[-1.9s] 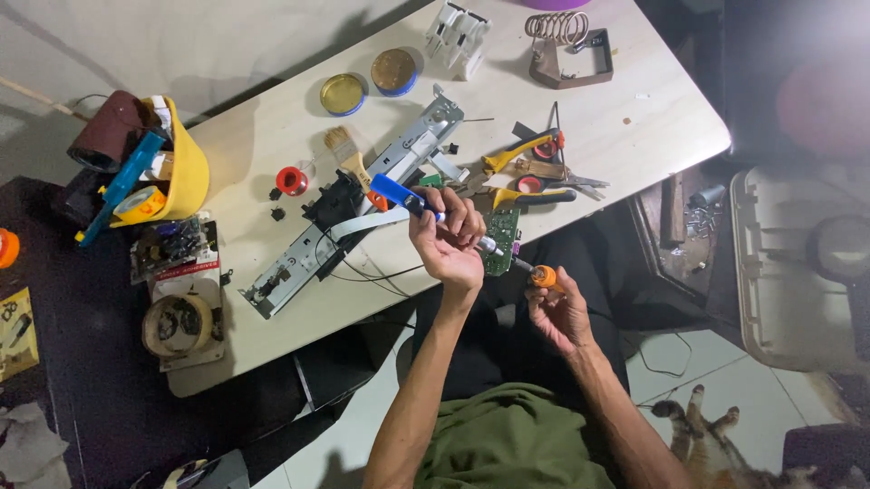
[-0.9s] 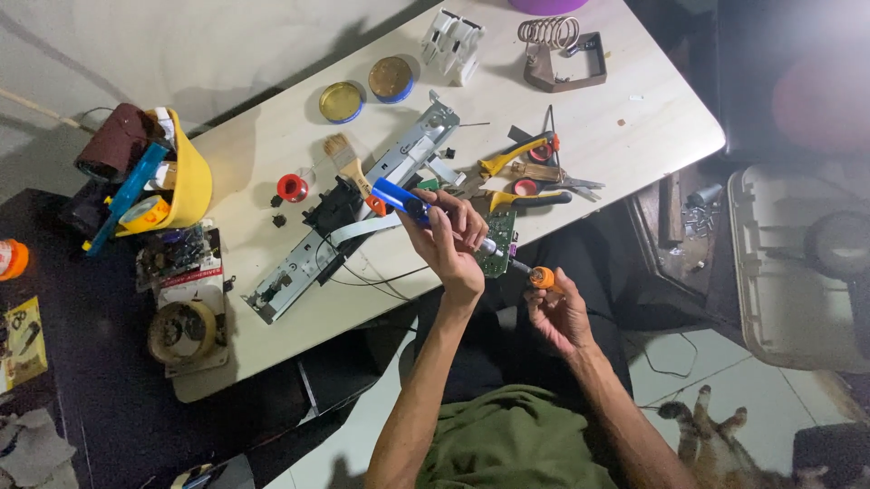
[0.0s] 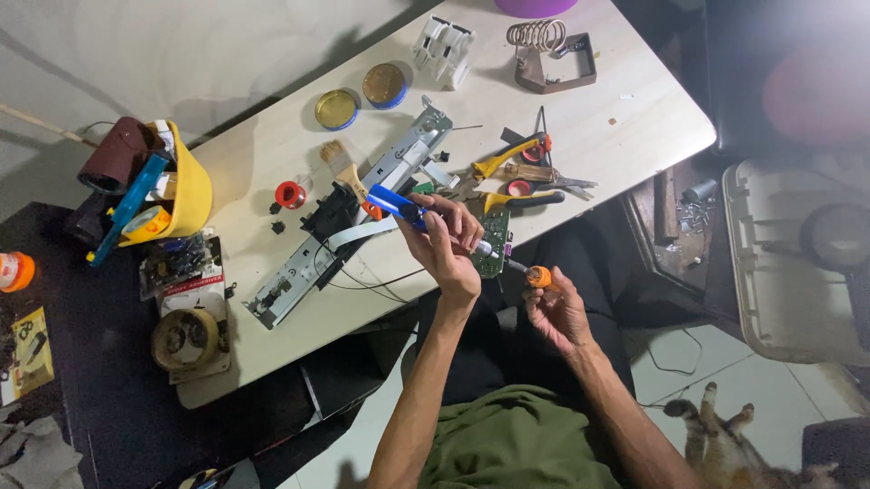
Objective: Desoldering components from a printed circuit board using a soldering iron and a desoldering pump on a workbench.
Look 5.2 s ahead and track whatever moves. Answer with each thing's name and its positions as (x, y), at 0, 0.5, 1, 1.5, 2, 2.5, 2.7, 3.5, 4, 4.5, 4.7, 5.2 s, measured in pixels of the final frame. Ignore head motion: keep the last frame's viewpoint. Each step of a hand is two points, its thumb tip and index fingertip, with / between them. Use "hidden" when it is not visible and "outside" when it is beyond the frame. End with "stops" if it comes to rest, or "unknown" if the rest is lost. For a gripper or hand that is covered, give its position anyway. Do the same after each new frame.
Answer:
blue and silver desoldering pump: (427, 221) (425, 220) (422, 221) (402, 216) (402, 211) (406, 210) (405, 210) (404, 207) (400, 207) stops
left hand: (442, 216)/(434, 199) (438, 217)/(434, 202) (432, 218)/(437, 207) (400, 211)/(412, 205) (382, 200)/(397, 194) (382, 195)/(397, 190) (382, 194)/(397, 189) (378, 194)/(394, 189) stops
right hand: (555, 268)/(533, 270) (555, 267)/(532, 270) (554, 271)/(534, 270) (558, 272)/(540, 269) (558, 283)/(545, 275) (559, 281)/(552, 281) (562, 283)/(556, 273) (562, 278)/(559, 273) (564, 277)/(560, 270) (563, 279)/(555, 270) (559, 275)/(550, 270) (564, 275)/(559, 270)

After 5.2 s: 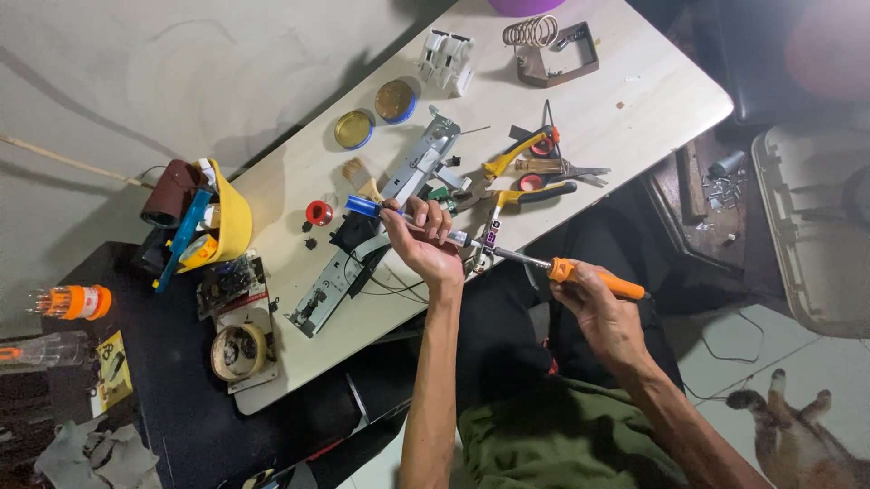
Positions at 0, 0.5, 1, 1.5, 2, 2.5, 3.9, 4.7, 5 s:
orange-handled soldering iron: (561, 270) (561, 272) (561, 273) (565, 270) (555, 269) (548, 272) (575, 279) (602, 275) (639, 278)
blue and silver desoldering pump: (406, 221) (407, 223) (406, 225) (405, 224) (402, 227) (455, 266) (324, 183) (411, 267) (455, 332)
green circuit board: (487, 238) (488, 239) (487, 238) (482, 235) (465, 243) (464, 244) (398, 112) (464, 197) (502, 256)
left hand: (384, 211)/(399, 203) (383, 211)/(400, 206) (385, 213)/(400, 207) (383, 215)/(405, 209) (444, 228)/(428, 232) (466, 268)/(452, 259) (358, 148)/(372, 184) (414, 254)/(428, 234) (447, 289)/(487, 275)
right hand: (580, 270)/(574, 266) (579, 272)/(570, 263) (580, 273)/(571, 262) (581, 271)/(573, 263) (570, 267)/(557, 262) (566, 269)/(553, 262) (593, 271)/(573, 271) (627, 274)/(609, 270) (638, 270)/(615, 274)

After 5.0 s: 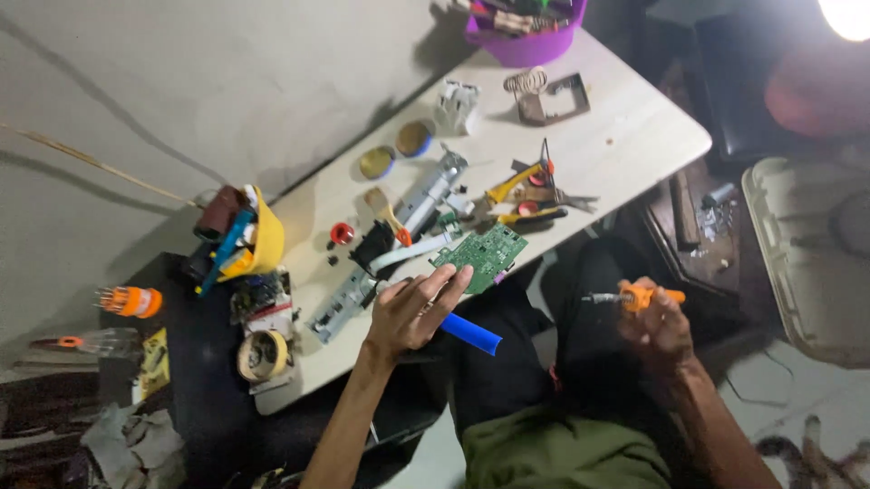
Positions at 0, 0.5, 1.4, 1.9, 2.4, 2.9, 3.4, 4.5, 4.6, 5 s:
orange-handled soldering iron: (633, 296) (623, 302) (605, 287) (609, 276) (582, 293) (552, 303) (546, 308) (558, 310) (562, 309) (581, 308)
blue and silver desoldering pump: (443, 321) (445, 311) (453, 302) (449, 279) stops
left hand: (438, 283)/(472, 272) (454, 286)/(468, 278) (452, 288)/(472, 269) (480, 297)/(460, 248) (481, 292)/(458, 254) (476, 288)/(463, 249) (475, 289)/(463, 253) (475, 282)/(450, 262) (474, 279)/(449, 260) (484, 273)/(453, 256)
right hand: (633, 289)/(611, 292) (659, 318)/(624, 294) (626, 289)/(616, 284) (637, 280)/(625, 271) (596, 300)/(599, 287) (558, 319)/(563, 302) (552, 322)/(553, 305) (565, 329)/(568, 312) (567, 327)/(571, 310) (584, 326)/(595, 311)

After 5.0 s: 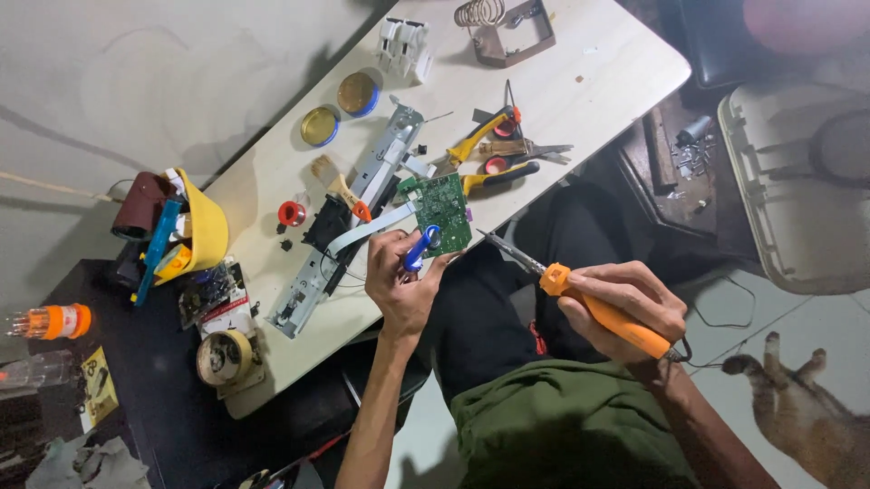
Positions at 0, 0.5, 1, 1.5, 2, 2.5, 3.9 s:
orange-handled soldering iron: (559, 280) (553, 278) (543, 271) (542, 269) (540, 269) (539, 269) (531, 256)
blue and silver desoldering pump: (415, 255) (429, 256) (436, 249) stops
green circuit board: (442, 213) (458, 220) stops
left hand: (451, 247)/(415, 232) (465, 251)/(431, 241) (467, 253)/(438, 238) stops
right hand: (563, 299)/(574, 282) (559, 298)/(566, 281) (549, 286)/(554, 271) (549, 285)/(552, 271) (546, 283)/(550, 269) (544, 283)/(549, 267) (532, 277)/(524, 260)

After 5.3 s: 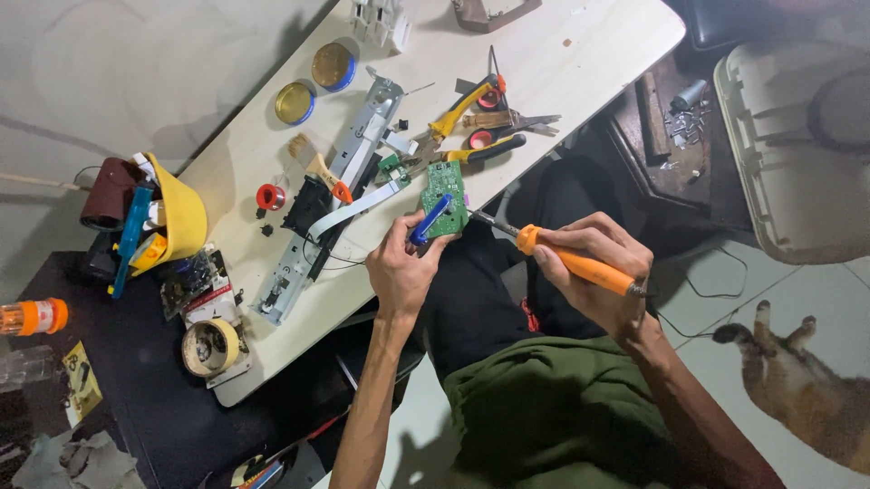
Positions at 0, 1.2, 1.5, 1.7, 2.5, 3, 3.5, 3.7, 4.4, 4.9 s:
orange-handled soldering iron: (531, 240) (525, 243) (524, 243) (524, 243) (512, 234) (489, 224) (495, 225) (513, 219) (617, 200) (564, 234)
blue and silver desoldering pump: (423, 230) (422, 228) (422, 229) (422, 229) (422, 232) (422, 232) (422, 233) (423, 226) (404, 247) (365, 242)
green circuit board: (446, 198) (445, 198) (444, 199) (444, 199) (442, 199) (441, 200) (442, 201) (444, 194) (426, 201) (409, 207)
left hand: (451, 238)/(422, 221) (451, 238)/(421, 219) (451, 238)/(422, 220) (451, 238)/(422, 220) (449, 237)/(422, 221) (448, 238)/(422, 222) (447, 240)/(421, 222) (452, 240)/(421, 223) (442, 241)/(405, 227) (384, 227)/(398, 280)
right hand: (539, 249)/(546, 235) (530, 253)/(537, 239) (530, 252)/(538, 239) (531, 253)/(537, 239) (513, 232)/(517, 226) (489, 236)/(488, 231) (496, 241)/(496, 236) (519, 228)/(524, 224) (638, 205)/(639, 186) (584, 244)/(585, 222)

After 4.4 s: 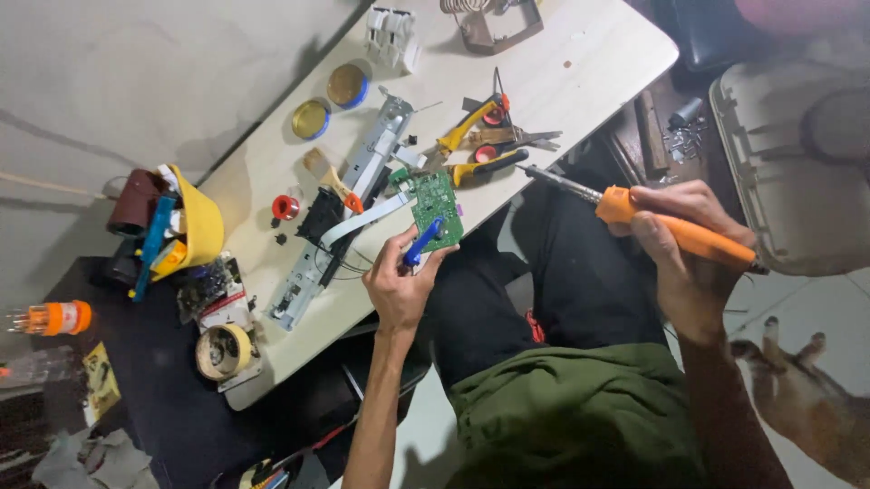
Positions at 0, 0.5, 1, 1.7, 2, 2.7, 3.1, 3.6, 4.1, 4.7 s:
orange-handled soldering iron: (618, 206) (568, 239) (563, 252) (556, 248) (558, 240) (605, 216) (600, 224) (597, 223) (578, 240) (541, 259)
blue and silver desoldering pump: (415, 253) (379, 246) (414, 247) (401, 254) (433, 264) (474, 323) (467, 310) (496, 348) (380, 267) (387, 249)
green circuit board: (436, 209) (421, 213) (453, 226) (452, 241) (499, 290) (488, 309) (488, 310) (513, 332) (432, 254) (441, 227)
left hand: (451, 247)/(416, 233) (398, 232)/(410, 282) (426, 233)/(434, 274) (419, 237)/(444, 256) (444, 252)/(442, 266) (485, 320)/(474, 302) (487, 312)/(463, 308) (508, 341)/(503, 333) (408, 244)/(410, 265) (413, 225)/(417, 242)
right hand: (639, 211)/(639, 194) (588, 248)/(588, 228) (578, 253)/(584, 236) (564, 262)/(574, 240) (579, 241)/(580, 227) (631, 221)/(624, 212) (621, 229)/(620, 218) (620, 229)/(618, 217) (601, 250)/(596, 233) (558, 280)/(561, 252)

